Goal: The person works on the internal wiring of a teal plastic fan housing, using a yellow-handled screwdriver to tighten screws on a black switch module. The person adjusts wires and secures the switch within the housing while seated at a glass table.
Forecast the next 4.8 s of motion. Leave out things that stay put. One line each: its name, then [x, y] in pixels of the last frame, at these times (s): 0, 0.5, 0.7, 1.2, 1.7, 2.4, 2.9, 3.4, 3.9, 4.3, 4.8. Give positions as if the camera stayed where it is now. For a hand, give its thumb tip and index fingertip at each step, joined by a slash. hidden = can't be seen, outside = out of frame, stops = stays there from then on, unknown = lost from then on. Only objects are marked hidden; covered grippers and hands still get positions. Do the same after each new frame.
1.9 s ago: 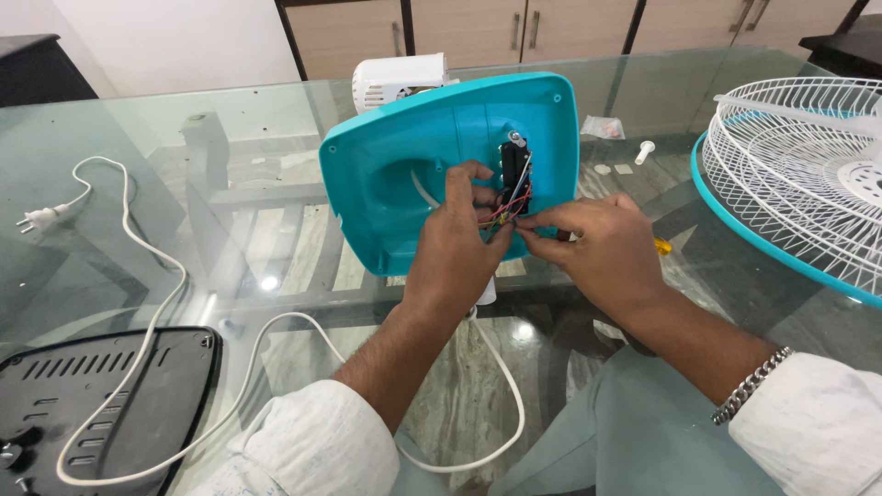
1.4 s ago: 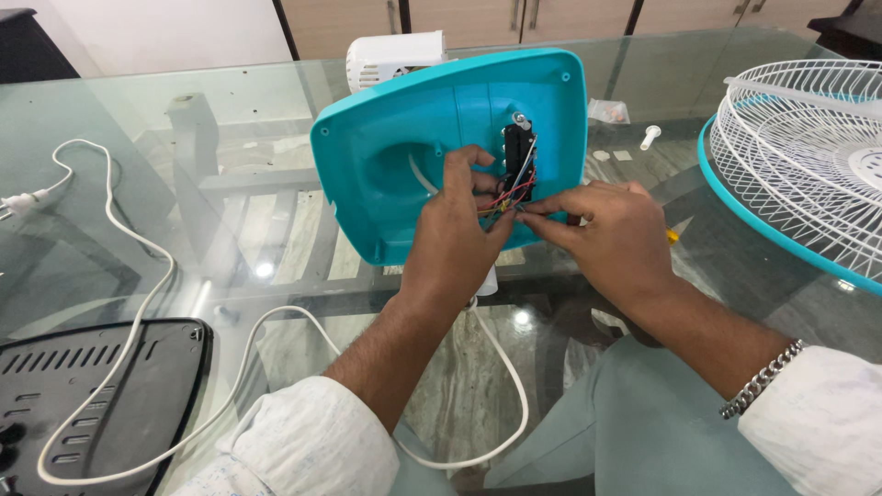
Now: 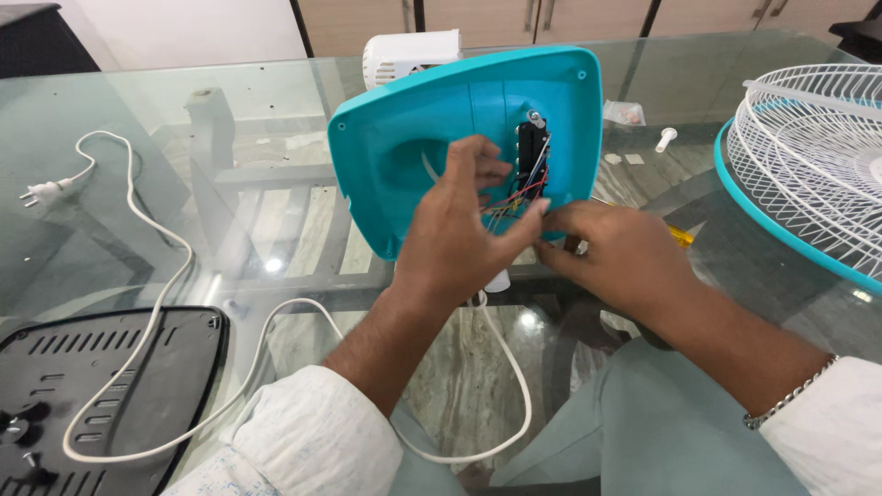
left hand: [536, 203]/[489, 143] [426, 247]/[436, 238] [435, 256]/[444, 245] [467, 196]/[465, 183] [575, 199]/[510, 135] [526, 203]/[506, 129] [527, 203]/[508, 135] [528, 206]/[508, 134] [528, 204]/[509, 133] [529, 207]/[510, 133] [529, 210]/[517, 136]
right hand: [542, 255]/[544, 232] [496, 262]/[480, 232] [500, 260]/[484, 236] [512, 258]/[515, 237] [531, 279]/[551, 250] [554, 231]/[554, 211] [546, 225]/[546, 205] [546, 225]/[549, 208] [544, 223]/[549, 205] stops

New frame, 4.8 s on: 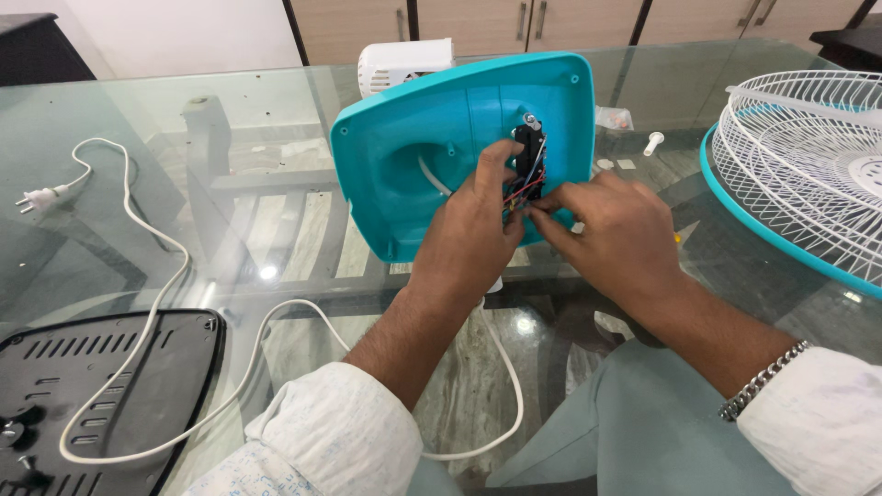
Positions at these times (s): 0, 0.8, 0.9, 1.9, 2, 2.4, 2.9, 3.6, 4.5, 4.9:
yellow-handled screwdriver: [677, 237] [677, 237] [677, 237] [677, 237] [677, 237] [677, 237] [620, 215] [586, 266] [575, 260] [567, 258]
left hand: [522, 216]/[510, 144] [526, 220]/[515, 149] [526, 219]/[516, 149] [531, 215]/[515, 163] [532, 212]/[516, 163] [534, 217]/[515, 162] [538, 217]/[530, 179] stops
right hand: [536, 222]/[546, 210] [536, 220]/[540, 211] [533, 220]/[544, 211] [530, 212]/[541, 208] [534, 211]/[542, 208] [601, 160]/[613, 173] [618, 229]/[619, 199] [574, 243]/[561, 228] [567, 229]/[553, 233] [563, 225]/[546, 239]

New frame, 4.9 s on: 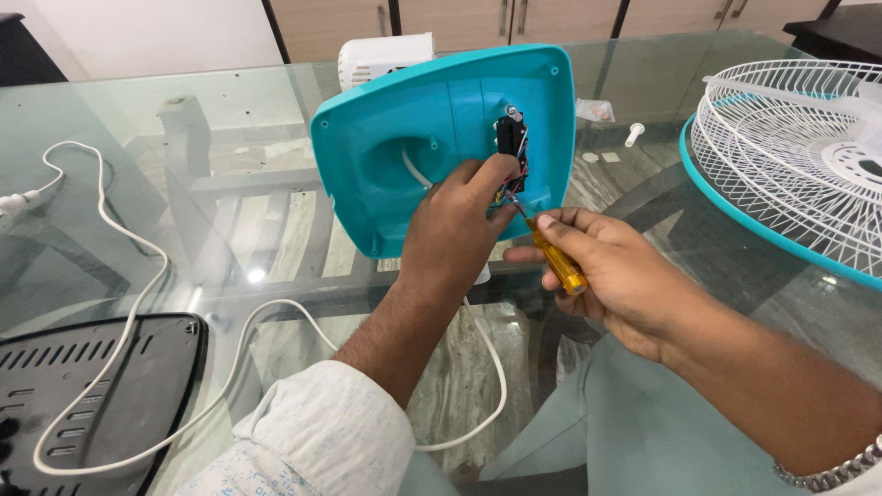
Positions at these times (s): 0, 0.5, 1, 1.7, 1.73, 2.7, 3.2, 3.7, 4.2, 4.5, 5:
right hand: [545, 216]/[529, 231] [542, 232]/[527, 245] [555, 228]/[543, 230] [556, 227]/[527, 246] [553, 227]/[523, 246] [546, 226]/[527, 248] [538, 220]/[518, 249] [542, 224]/[530, 256] [542, 212]/[523, 228] [540, 222]/[541, 246] [551, 218]/[529, 234]

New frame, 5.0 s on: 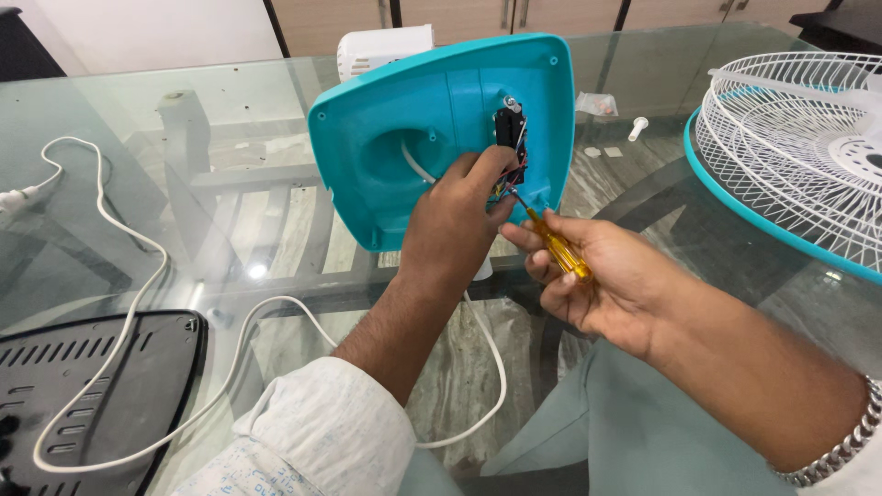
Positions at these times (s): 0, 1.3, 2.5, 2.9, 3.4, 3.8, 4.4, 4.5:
yellow-handled screwdriver: [554, 241] [552, 252] [536, 226] [532, 220] [533, 227] [531, 222] [540, 224] [542, 223]
left hand: [515, 202]/[511, 164] [514, 202]/[509, 161] [489, 41]/outside [496, 54]/[426, 73] stops
right hand: [555, 214]/[532, 229] [545, 225]/[527, 251] [535, 233]/[517, 250] [537, 231]/[532, 240] [532, 236]/[526, 243] [537, 226]/[516, 241] [539, 236]/[527, 243] [542, 231]/[533, 238]

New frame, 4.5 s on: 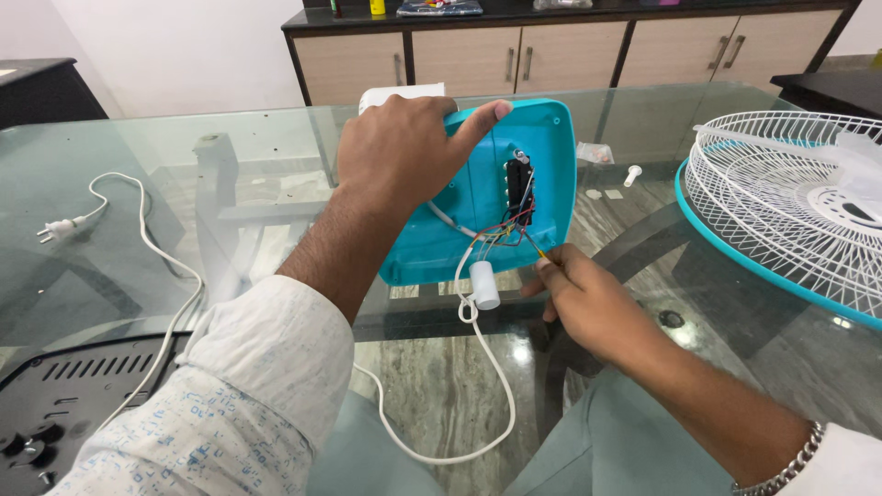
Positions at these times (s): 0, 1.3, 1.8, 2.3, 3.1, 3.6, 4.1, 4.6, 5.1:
yellow-handled screwdriver: [543, 256] [542, 255] [557, 284] [543, 258] [550, 252] [549, 250] [616, 191] [597, 177] [620, 175]
left hand: [504, 114]/[445, 130] [503, 117]/[441, 134] [509, 115]/[444, 132] [508, 116]/[444, 133] [506, 111]/[442, 129] [505, 115]/[442, 132] [507, 138]/[451, 117] [515, 185]/[465, 121] [520, 184]/[466, 127]
right hand: [543, 263]/[535, 270] [552, 249]/[540, 266] [544, 265]/[533, 274] [551, 250]/[532, 265] [553, 253]/[561, 257] [551, 253]/[555, 249] [567, 211]/[600, 213] [538, 202]/[564, 179] [620, 163]/[602, 175]

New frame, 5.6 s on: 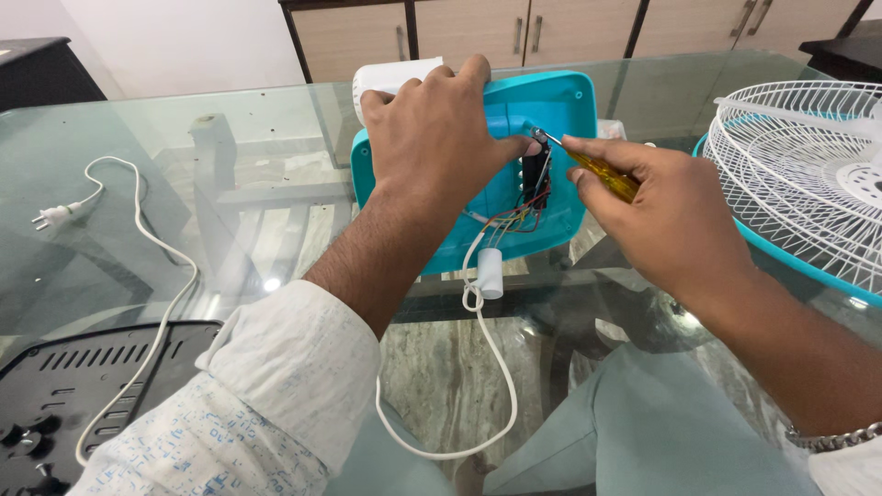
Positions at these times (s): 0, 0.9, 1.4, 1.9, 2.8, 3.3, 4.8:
yellow-handled screwdriver: [594, 165] [569, 156] [566, 151] [577, 154] [569, 160] [555, 155] [620, 153]
left hand: [526, 150]/[473, 100] [526, 149]/[474, 93] [529, 150]/[472, 96] [523, 149]/[471, 92] [524, 150]/[471, 93] [524, 151]/[472, 91] [533, 151]/[520, 140]
right hand: [576, 179]/[569, 143] [571, 164]/[589, 149] [568, 166]/[578, 165] [573, 164]/[589, 149] [560, 176]/[587, 144] [564, 172]/[582, 180] [610, 163]/[606, 139]

